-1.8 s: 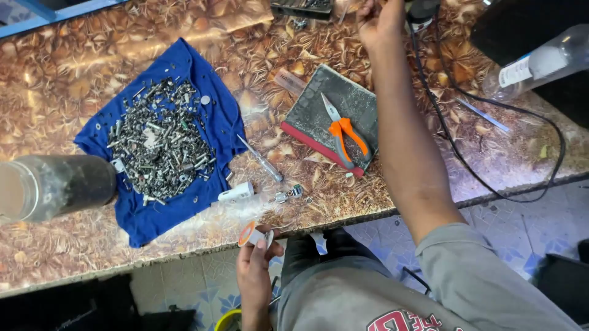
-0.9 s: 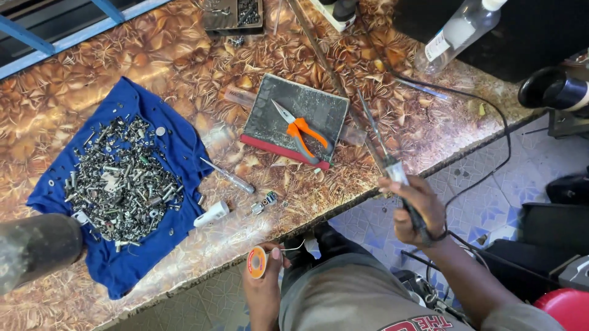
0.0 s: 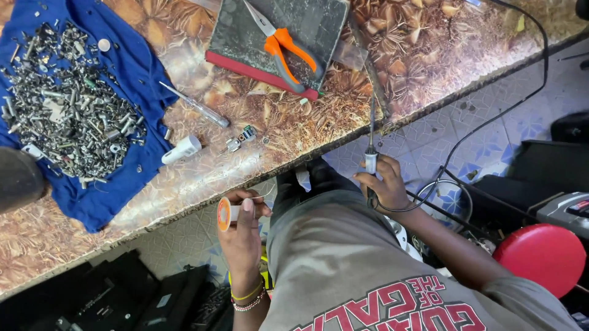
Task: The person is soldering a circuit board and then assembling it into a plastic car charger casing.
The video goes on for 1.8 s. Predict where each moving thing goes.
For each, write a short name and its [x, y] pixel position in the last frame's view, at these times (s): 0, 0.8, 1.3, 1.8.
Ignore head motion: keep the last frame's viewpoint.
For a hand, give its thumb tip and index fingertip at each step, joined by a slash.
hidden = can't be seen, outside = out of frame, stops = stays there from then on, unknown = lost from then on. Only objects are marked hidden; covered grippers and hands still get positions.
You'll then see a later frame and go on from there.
solder wire spool with orange label: [231, 214] [207, 185] [215, 204] [207, 211]
soldering iron: [371, 153] [355, 157] hidden hidden
left hand: [247, 201]/[250, 196] [213, 170]/[205, 169] [223, 187]/[221, 185] [218, 197]/[224, 191]
right hand: [359, 178]/[356, 174] [381, 169]/[380, 171] unknown

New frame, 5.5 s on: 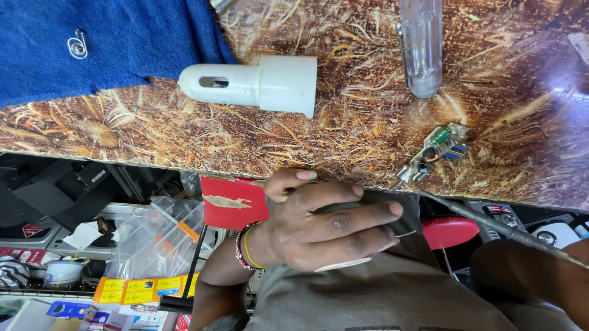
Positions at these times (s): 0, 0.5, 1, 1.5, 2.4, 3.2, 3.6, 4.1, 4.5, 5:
solder wire spool with orange label: [342, 263] [344, 254] [341, 254] [341, 271] outside outside outside outside outside outside
soldering iron: hidden hidden hidden [580, 266] [570, 300] outside outside outside outside outside
small charger circuit board: [434, 152] [434, 152] [434, 152] [434, 152] [407, 246] outside outside outside outside outside
left hand: [387, 239]/[387, 233] [382, 231]/[386, 225] [379, 221]/[380, 218] [390, 232]/[385, 223] outside/[379, 320] outside outside outside outside outside

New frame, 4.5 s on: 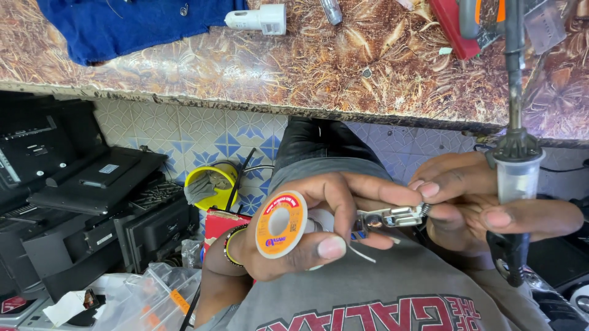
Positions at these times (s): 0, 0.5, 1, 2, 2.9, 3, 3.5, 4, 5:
solder wire spool with orange label: [287, 224] [307, 258] [320, 274] [316, 265] [306, 277] [305, 278] [314, 277] [315, 279] [308, 273]
soldering iron: [516, 146] [474, 135] [466, 137] [540, 222] [534, 279] [533, 280] [534, 282] [532, 282] [554, 234]
small charger circuit board: [388, 219] [395, 228] [388, 227] [349, 205] [336, 214] [335, 214] [341, 213] [342, 215] [336, 209]
left hand: [341, 242]/[349, 242] [366, 269]/[363, 258] [375, 265]/[375, 249] [348, 224]/[356, 234] [334, 234]/[324, 229] [333, 234]/[325, 230] [353, 227]/[332, 229] [353, 235]/[334, 236] [338, 227]/[322, 227]
right hand: [480, 212]/[421, 197] [467, 207]/[415, 197] [474, 228]/[452, 206] [577, 239]/[579, 260] [552, 281]/[533, 265] [554, 296]/[533, 267] [559, 312]/[532, 270] [548, 328]/[527, 268] [577, 229]/outside

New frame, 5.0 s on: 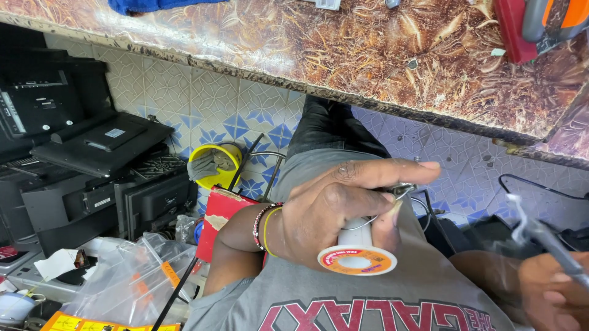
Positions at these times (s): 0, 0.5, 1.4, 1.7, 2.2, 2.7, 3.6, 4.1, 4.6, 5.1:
solder wire spool with orange label: [356, 251] [363, 255] [368, 258] [371, 257] [371, 260] [367, 257] [377, 259] stops
soldering iron: [561, 256] [531, 297] [504, 285] [504, 285] [505, 286] [512, 291] [513, 290] [516, 294] stops
small charger circuit board: [399, 189] [404, 193] [406, 195] [407, 194] [408, 195] [411, 194] [418, 195] stops
left hand: [392, 209]/[378, 207] [400, 209]/[386, 212] [410, 224]/[397, 217] [416, 231]/[408, 213] [414, 224]/[401, 222] [407, 215]/[389, 216] [418, 213]/[396, 221] [420, 215]/[397, 222] [421, 212]/[401, 222] [416, 209]/[402, 222]
right hand: [585, 254]/outside [558, 287]/[564, 277] [545, 330]/[542, 314] [497, 298]/[521, 291] [518, 299]/[524, 282] [572, 266]/[566, 296] [569, 261]/outside [569, 264]/outside stops

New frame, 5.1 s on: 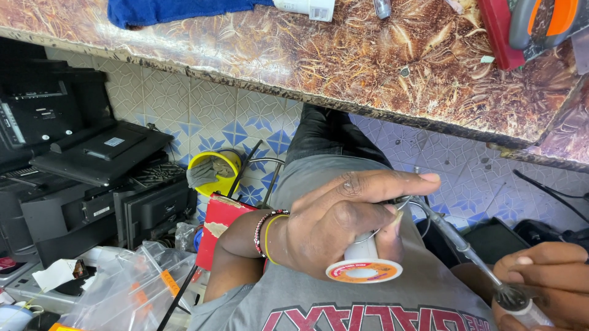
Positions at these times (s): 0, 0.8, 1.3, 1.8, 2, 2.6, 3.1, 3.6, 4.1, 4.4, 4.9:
solder wire spool with orange label: [364, 263] [343, 246] [343, 246] [355, 258] stops
soldering iron: [510, 296] [542, 304] [553, 301] [526, 287] [527, 288] [525, 288] [527, 290] [526, 290] [532, 294] [525, 292] [525, 291]
small charger circuit board: [399, 200] [391, 190] [391, 192] [398, 198] [401, 199] [401, 199] [400, 201] stops
left hand: [399, 211]/[385, 223] [385, 200]/[369, 206] [387, 203]/[369, 206] [390, 210]/[380, 215] [394, 216]/[384, 219] stops
right hand: [561, 260]/outside [513, 302]/[520, 297] outside/[546, 303] [520, 317]/[536, 299] [537, 304]/[540, 281] [545, 321]/[540, 293] [537, 314]/[535, 287] [546, 308]/[546, 284] [545, 326]/[541, 296] [541, 317]/[535, 295] [538, 323]/[533, 290]

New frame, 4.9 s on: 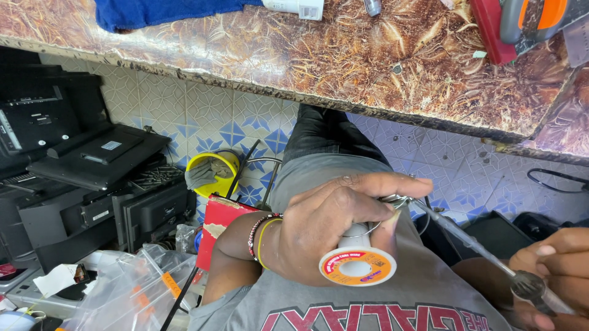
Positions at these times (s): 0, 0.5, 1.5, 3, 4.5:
soldering iron: [526, 285] [525, 285] [527, 289] [530, 292] [539, 299]
right hand: [539, 317]/[534, 283] [554, 277]/[545, 266] [546, 318]/[536, 291] [547, 310]/[538, 292] [512, 316]/[525, 293]

